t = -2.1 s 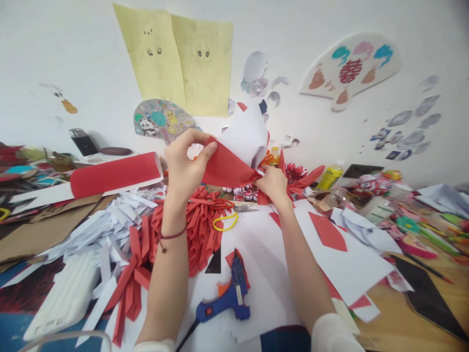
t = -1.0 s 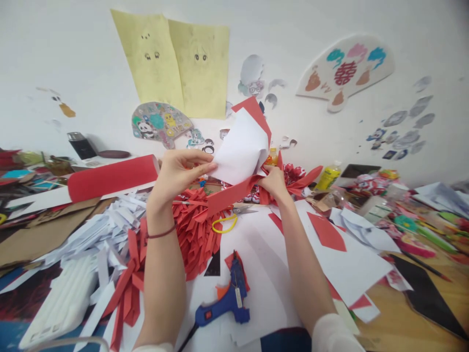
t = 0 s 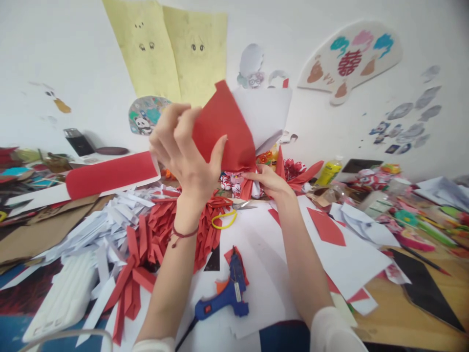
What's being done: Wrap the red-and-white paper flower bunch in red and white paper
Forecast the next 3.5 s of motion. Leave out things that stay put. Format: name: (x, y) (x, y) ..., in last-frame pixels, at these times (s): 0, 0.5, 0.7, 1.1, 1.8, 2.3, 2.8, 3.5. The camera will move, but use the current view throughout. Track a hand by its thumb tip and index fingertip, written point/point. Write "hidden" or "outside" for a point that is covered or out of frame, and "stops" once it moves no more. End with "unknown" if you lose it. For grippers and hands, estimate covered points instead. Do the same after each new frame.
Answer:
red-and-white paper flower bouquet in paper wrapping: (240, 135) (258, 108) (260, 110) (248, 123) (250, 123) (250, 127) (261, 139) (263, 125)
left hand: (227, 142)/(212, 127) (251, 153)/(239, 155) (255, 156)/(241, 148) (257, 167)/(249, 153) (252, 165)/(244, 156) (252, 169)/(242, 153) (251, 173)/(256, 161) (240, 157)/(253, 141)
right hand: (243, 175)/(240, 167) (246, 165)/(242, 156) (246, 165)/(242, 151) (243, 172)/(237, 162) (244, 168)/(239, 159) (245, 168)/(240, 159) (243, 171)/(242, 164) (253, 160)/(261, 161)

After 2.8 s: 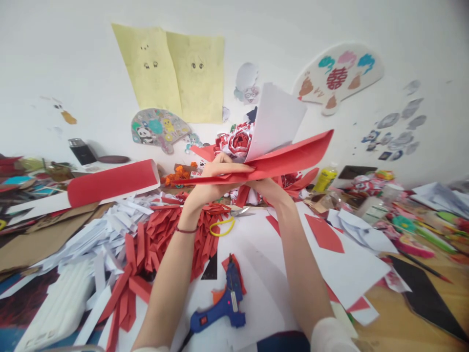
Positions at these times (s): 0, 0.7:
red-and-white paper flower bouquet in paper wrapping: (255, 149) (257, 136)
left hand: (246, 181)/(251, 169) (235, 165)/(247, 151)
right hand: (240, 179)/(238, 172) (250, 168)/(258, 168)

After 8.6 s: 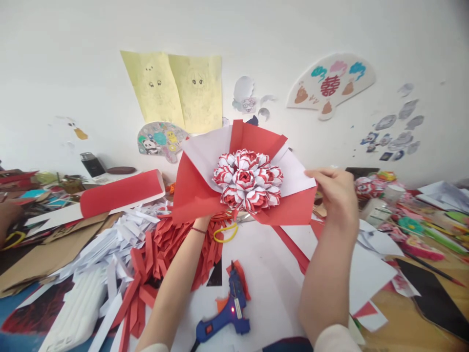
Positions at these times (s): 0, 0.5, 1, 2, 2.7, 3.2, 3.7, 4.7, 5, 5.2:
red-and-white paper flower bouquet in paper wrapping: (245, 178) (253, 178) (258, 178) (240, 155) (243, 148) (262, 165) (286, 188) (273, 206) stops
blue hot glue gun: (232, 310) (232, 310) (232, 310) (232, 310) (232, 310) (232, 310) (232, 310) (228, 327) (229, 331) (227, 327)

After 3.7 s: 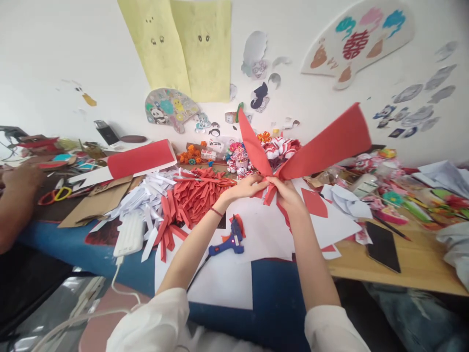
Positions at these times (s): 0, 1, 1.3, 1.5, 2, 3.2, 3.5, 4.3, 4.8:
red-and-white paper flower bouquet in paper wrapping: (282, 158) (271, 175) (269, 174) (271, 173) (269, 173) (268, 174) (255, 177) (238, 195) (233, 198)
blue hot glue gun: (232, 241) (229, 248) (230, 250) (229, 248) (229, 248) (217, 231) (214, 231) (215, 235) (212, 233)
left hand: (269, 183)/(267, 182) (215, 257)/(224, 241) (216, 259)/(225, 242) (216, 258)/(223, 241) (216, 259)/(222, 240) (212, 241)/(219, 240) (210, 242)/(216, 236) (210, 246)/(212, 231) (208, 243)/(210, 232)
right hand: (268, 175)/(268, 174) (266, 199)/(271, 197) (267, 200)/(272, 196) (273, 202)/(280, 195) (241, 229)/(242, 234) (291, 153)/(290, 149) (268, 154)/(267, 151) (219, 180)/(212, 184) (213, 186)/(201, 186)

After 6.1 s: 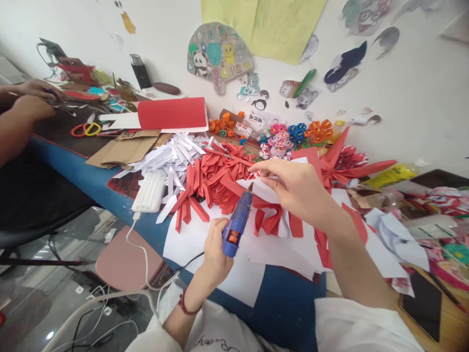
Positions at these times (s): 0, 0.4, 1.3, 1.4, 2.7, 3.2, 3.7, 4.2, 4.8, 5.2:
red-and-white paper flower bouquet in paper wrapping: (280, 196) (279, 196) (277, 197) (277, 197) (294, 179) (294, 184) (299, 181) (307, 179) (311, 180) (313, 179)
blue hot glue gun: (237, 224) (237, 225) (233, 225) (232, 225) (248, 239) (252, 240) stops
left hand: (225, 235)/(233, 227) (227, 239)/(236, 232) (222, 242)/(231, 236) (219, 242)/(229, 235) (233, 246)/(240, 232) (240, 249)/(242, 228) (283, 154)/(276, 146) (305, 150)/(298, 148) (320, 148)/(305, 148) (323, 150)/(315, 141)
right hand: (266, 178)/(251, 171) (265, 178)/(249, 171) (261, 179)/(244, 174) (261, 179)/(244, 175) (330, 161)/(321, 149) (325, 160)/(311, 154) (324, 156)/(317, 147) (324, 151)/(317, 141) (316, 155)/(316, 148) (321, 154)/(322, 154)

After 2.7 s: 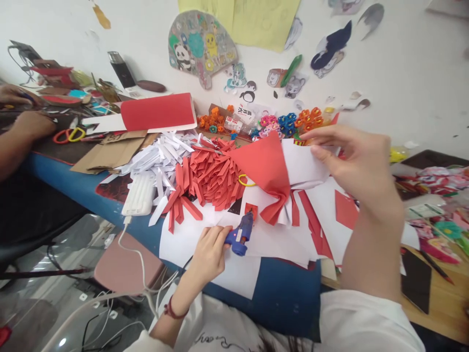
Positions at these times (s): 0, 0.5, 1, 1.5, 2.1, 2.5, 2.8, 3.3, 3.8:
red-and-white paper flower bouquet in paper wrapping: (280, 171) (279, 176) (286, 172) (293, 169) (297, 170) (299, 169) (298, 169) (301, 170) (303, 169)
left hand: (227, 242)/(233, 228) (235, 245)/(236, 224) (269, 146)/(261, 138) (290, 140)/(283, 139) (304, 137)/(289, 138) (308, 138)/(299, 130) (312, 141)/(307, 132) (315, 139)/(306, 134) (319, 134)/(316, 126)
right hand: (314, 149)/(304, 138) (307, 148)/(293, 143) (307, 144)/(299, 136) (308, 140)/(300, 129) (301, 145)/(301, 138) (306, 143)/(307, 143) (314, 155)/(312, 141) (309, 148)/(310, 147) (313, 142)/(313, 144)

